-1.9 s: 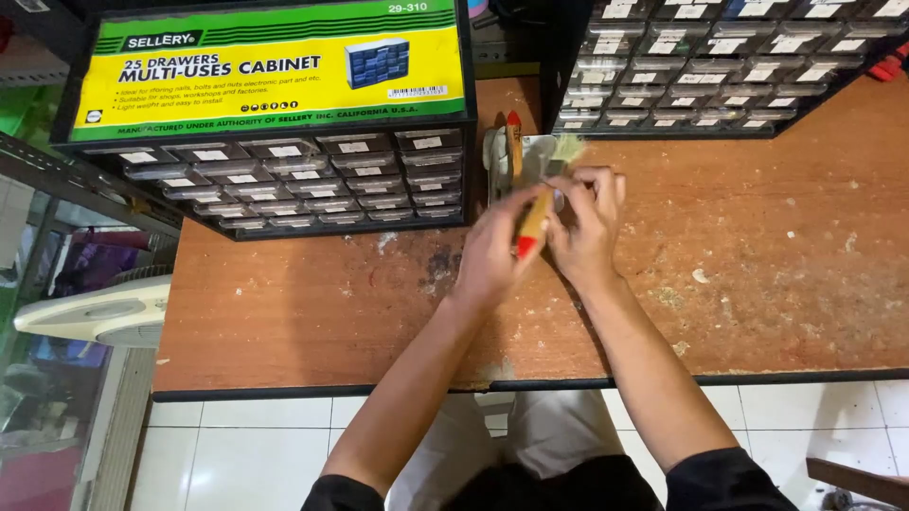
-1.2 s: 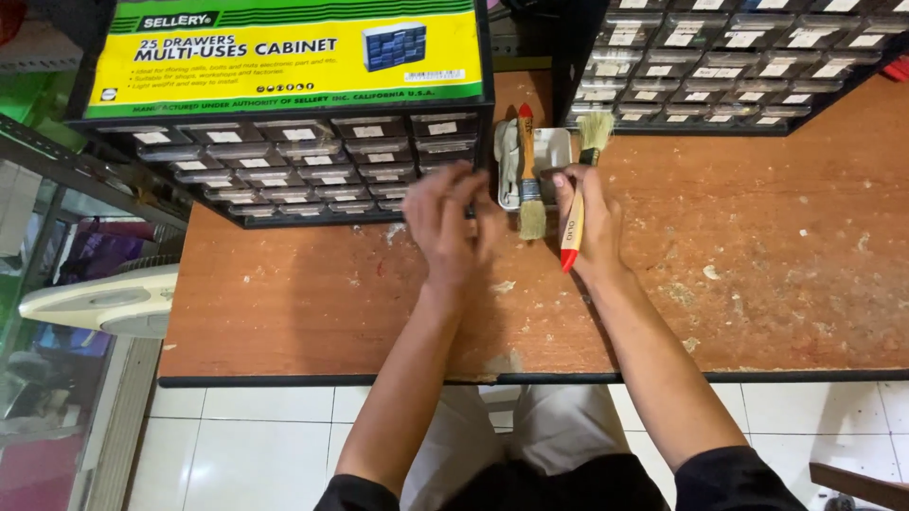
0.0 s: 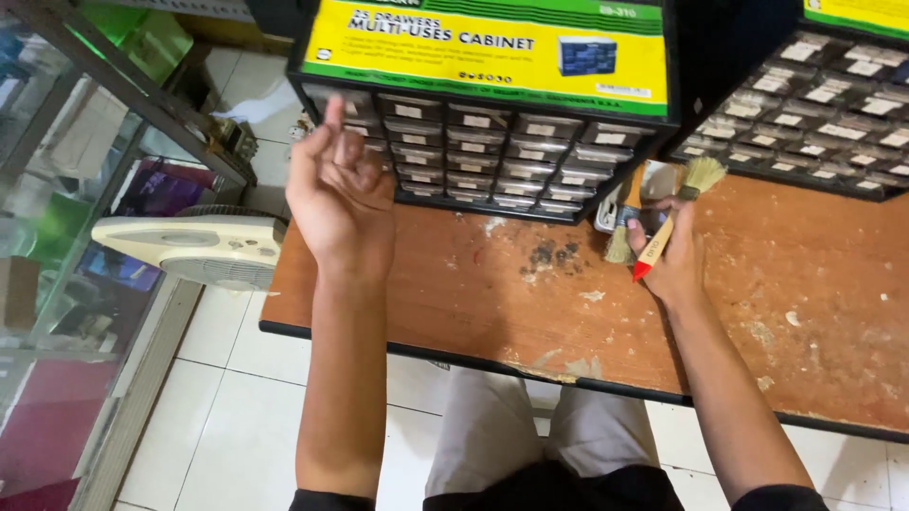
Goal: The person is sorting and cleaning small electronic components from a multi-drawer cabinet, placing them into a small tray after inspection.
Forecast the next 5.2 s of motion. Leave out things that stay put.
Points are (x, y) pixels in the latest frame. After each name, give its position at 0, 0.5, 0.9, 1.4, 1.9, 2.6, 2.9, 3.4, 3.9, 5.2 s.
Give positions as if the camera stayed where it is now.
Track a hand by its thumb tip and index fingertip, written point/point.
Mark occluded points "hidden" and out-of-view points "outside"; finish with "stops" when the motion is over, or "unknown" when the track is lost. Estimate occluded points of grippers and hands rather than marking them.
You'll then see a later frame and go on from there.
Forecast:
pale wooden paintbrush with red tip: (673, 219) (672, 224) (673, 224) (669, 227) (671, 227) (668, 229) (669, 228) (667, 229) (660, 236) (773, 245)
orange-handled paintbrush: (628, 207) (628, 207) (628, 207) (628, 207) (628, 207) (628, 207) (628, 207) (628, 207) (629, 215) (767, 179)
clear plastic drawer for blue capacitors: (476, 121) (476, 121) (476, 121) (476, 121) (476, 121) (475, 141) (471, 164) (470, 164) (463, 191) (466, 203)
bunch of blue capacitors: hidden hidden hidden hidden hidden (474, 142) (470, 169) (470, 167) (462, 195) (462, 210)
small clear labelled drawer: (341, 105) (334, 137) (343, 99) stops
small clear labelled drawer: (409, 111) (409, 111) (409, 111) (405, 142) (410, 120) stops
left hand: (326, 131)/(337, 96) (304, 182)/(322, 176) (332, 151)/(331, 114) (360, 197)/(359, 175) (375, 161)/(375, 136) (462, 182)/(478, 160) (485, 214)/(466, 220) (509, 201)/(436, 171) (496, 232)/(424, 209) (497, 243)/(429, 223)
right hand: (631, 223)/(657, 210) (632, 228)/(659, 211) (632, 228)/(660, 213) (633, 230)/(658, 216) (631, 230)/(656, 218) (632, 229)/(657, 214) (632, 229)/(658, 215) (630, 230)/(656, 215) (616, 247)/(646, 227) (729, 236)/(765, 227)

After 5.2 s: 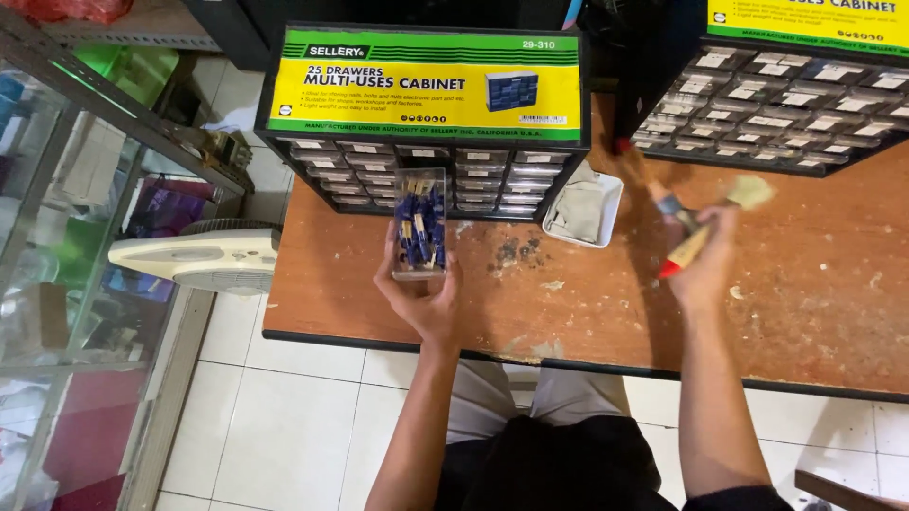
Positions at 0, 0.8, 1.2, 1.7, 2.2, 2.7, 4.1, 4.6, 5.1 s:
pale wooden paintbrush with red tip: (710, 230) (591, 216) (704, 230) (612, 280) (672, 251) (682, 258) (690, 314) (677, 218) (662, 241)
orange-handled paintbrush: (659, 193) (690, 237) stops
small white square tray: (587, 209) (587, 209) (587, 209) (578, 239) (572, 251) (578, 249) (575, 251) (563, 270) (559, 278)
light grey cloth: (577, 206) (570, 203) (663, 213) (658, 225) stops
clear plastic drawer for blue capacitors: (420, 224) (483, 269) (499, 275) (530, 273) (589, 256) (619, 232) (647, 239) (600, 197) (583, 195)
bunch of blue capacitors: (420, 229) (482, 271) (498, 278) (528, 275) (584, 257) (613, 232) (578, 255) (562, 274) (557, 281)
left hand: (453, 253)/(392, 243) (505, 298)/(452, 280) (524, 307)/(471, 286) (541, 314)/(495, 277) (582, 295)/(557, 243) (582, 272)/(552, 212) (602, 286)/(565, 230) (559, 307)/(547, 243) (534, 287)/(524, 252)
right hand: (674, 223)/(702, 215) (564, 233)/(582, 221) (655, 243)/(693, 226) (584, 291)/(602, 281) (641, 235)/(654, 234) (656, 241)/(692, 239) (631, 283)/(679, 302) (646, 200)/(675, 209) (631, 228)/(646, 222)

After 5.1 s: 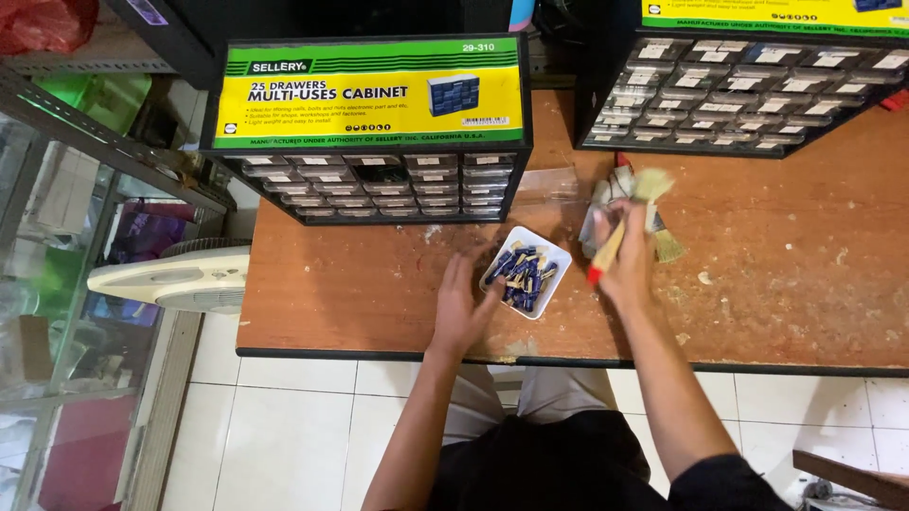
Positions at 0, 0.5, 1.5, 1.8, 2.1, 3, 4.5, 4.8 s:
pale wooden paintbrush with red tip: (625, 227) (572, 273) (564, 267) stops
small white square tray: (525, 271) (523, 275) (504, 254) (502, 255) (502, 253) (508, 251) (520, 262) (522, 261)
clear plastic drawer of green capacitors: (487, 159) (487, 159) (487, 159) (487, 159) (487, 159) (484, 190) (485, 205) (490, 217)
bunch of blue capacitors: (524, 274) (521, 278) (504, 258) (502, 258) (508, 256) (517, 253) hidden hidden
clear drawer of black and gold capacitors: (429, 160) (429, 160) (431, 183) (429, 191) (429, 167) (426, 156) stops
left hand: (502, 282)/(490, 248) (460, 257)/(456, 238) (445, 232)/(457, 212) (450, 240)/(438, 231) (470, 215)/(436, 180) (489, 230)/(470, 232) (488, 240)/(454, 230) (498, 241)/(461, 237)
right hand: (594, 216)/(608, 210) (546, 270)/(548, 254) (544, 255)/(547, 243) (541, 255)/(545, 246) (540, 256)/(544, 244) (541, 255)/(545, 241) (533, 255)/(543, 241) (533, 257)/(541, 245)

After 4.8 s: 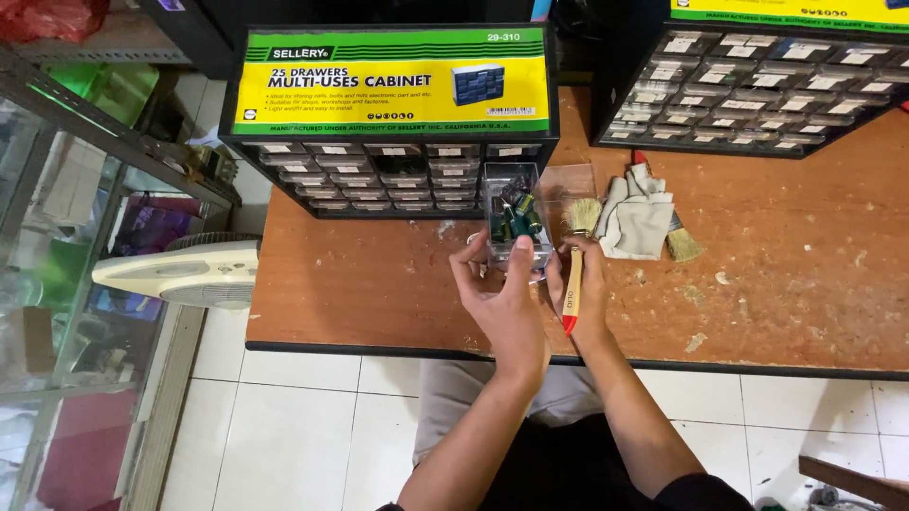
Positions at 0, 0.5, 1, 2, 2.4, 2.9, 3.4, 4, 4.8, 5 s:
pale wooden paintbrush with red tip: (575, 267) (588, 267) (598, 268) (647, 243) (675, 223) (646, 226) stops
clear plastic drawer of green capacitors: (511, 214) (415, 251) (403, 249) stops
small clear labelled drawer: (335, 149) (335, 149) (335, 149) (338, 178) (335, 149) stops
small clear labelled drawer: (347, 169) (347, 169) (347, 169) (347, 169) (347, 169) (353, 179) (353, 197) (347, 169) stops
small clear labelled drawer: (453, 172) (453, 172) (453, 172) (453, 172) (453, 172) (453, 172) (453, 172) (453, 172) (451, 171) (454, 197)
left hand: (521, 238)/(482, 234) (379, 274)/(378, 254) (363, 246)/(368, 254) (328, 231)/(336, 215) (331, 209)/(334, 178) (342, 222)/(357, 196) (351, 241)/(357, 223) (376, 230)/(373, 213) (440, 216)/(438, 187) (453, 242)/(439, 233)
right hand: (548, 257)/(557, 244) (566, 251)/(574, 241) (580, 254)/(586, 238) (630, 221)/(632, 203) (672, 243)/(673, 188) (672, 245)/(635, 205) (652, 235)/(638, 210) stops

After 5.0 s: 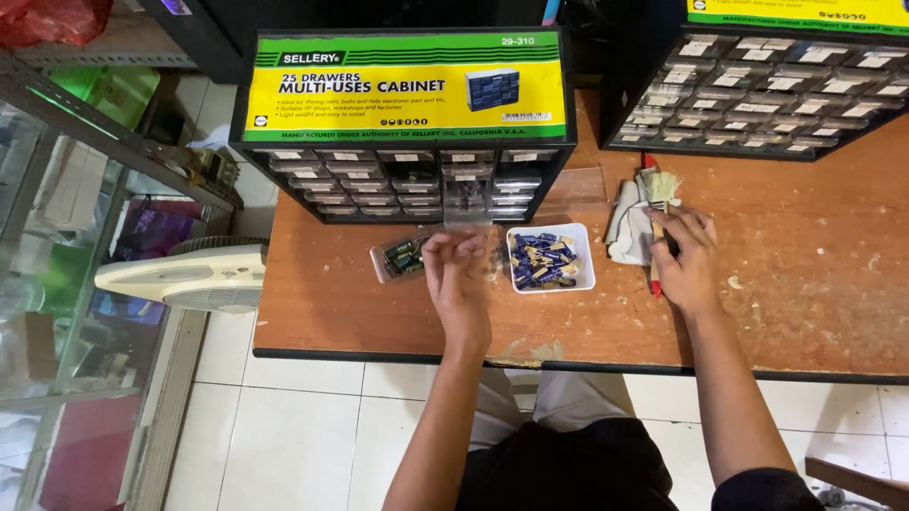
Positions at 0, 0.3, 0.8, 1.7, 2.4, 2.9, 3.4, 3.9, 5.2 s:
small clear labelled drawer: (288, 155) (288, 155) (288, 155) (288, 155) (288, 155) (288, 155) (288, 155) (288, 155) (296, 179)
small clear labelled drawer: (467, 203) (469, 206) (466, 175) stops
small clear labelled drawer: (318, 186) (318, 186) (318, 186) (318, 186) (324, 208) (324, 206) (320, 194) (316, 214) hidden
left hand: (466, 249)/(451, 239) (467, 257)/(454, 249) (511, 231)/(498, 206) (510, 236)/(509, 200) (317, 238)/(325, 225) (306, 250)/(327, 220) (295, 218)/(317, 190) (309, 260)/(319, 257) (275, 231)/(302, 209)

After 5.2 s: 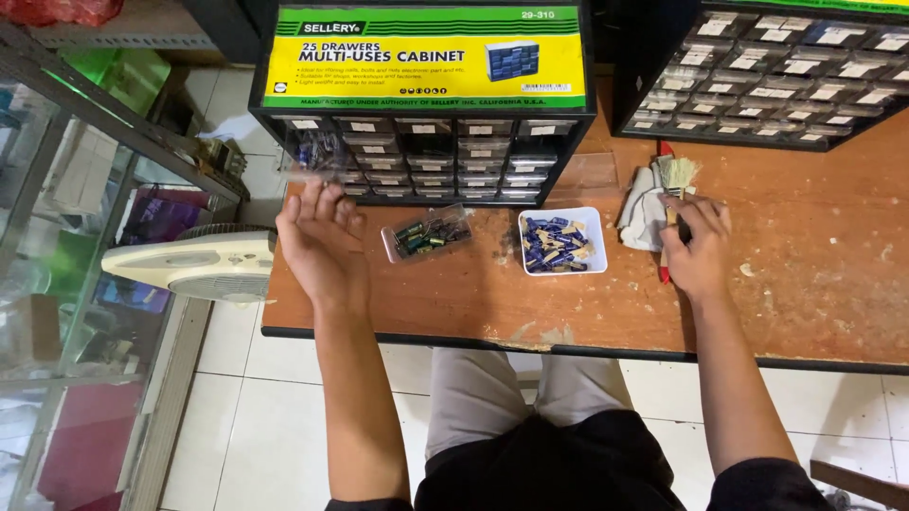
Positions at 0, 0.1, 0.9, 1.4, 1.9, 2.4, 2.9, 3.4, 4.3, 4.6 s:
light grey cloth: (645, 207) (645, 207) (645, 207) (645, 207) (679, 201) (673, 208) (637, 228) (640, 224) (649, 220) (654, 221)
small clear labelled drawer: (311, 150) (312, 138) (303, 118) stops
left hand: (289, 200)/(316, 181) (293, 181)/(321, 157) (438, 255)/(422, 208) (563, 286)/(565, 240) (557, 276)/(552, 258) (548, 268)/(553, 261) (550, 257)/(551, 248) (553, 244)/(557, 232) (573, 224)/(577, 203) (577, 227)/(578, 211)
right hand: (670, 224)/(663, 201) (670, 224)/(664, 201) (668, 223)/(670, 195) (686, 213)/(693, 196) (716, 199)/(715, 196) (675, 190)/(695, 147) (583, 229)/(595, 197) (580, 226)/(596, 203) (591, 230)/(597, 209) (577, 232)/(583, 222)

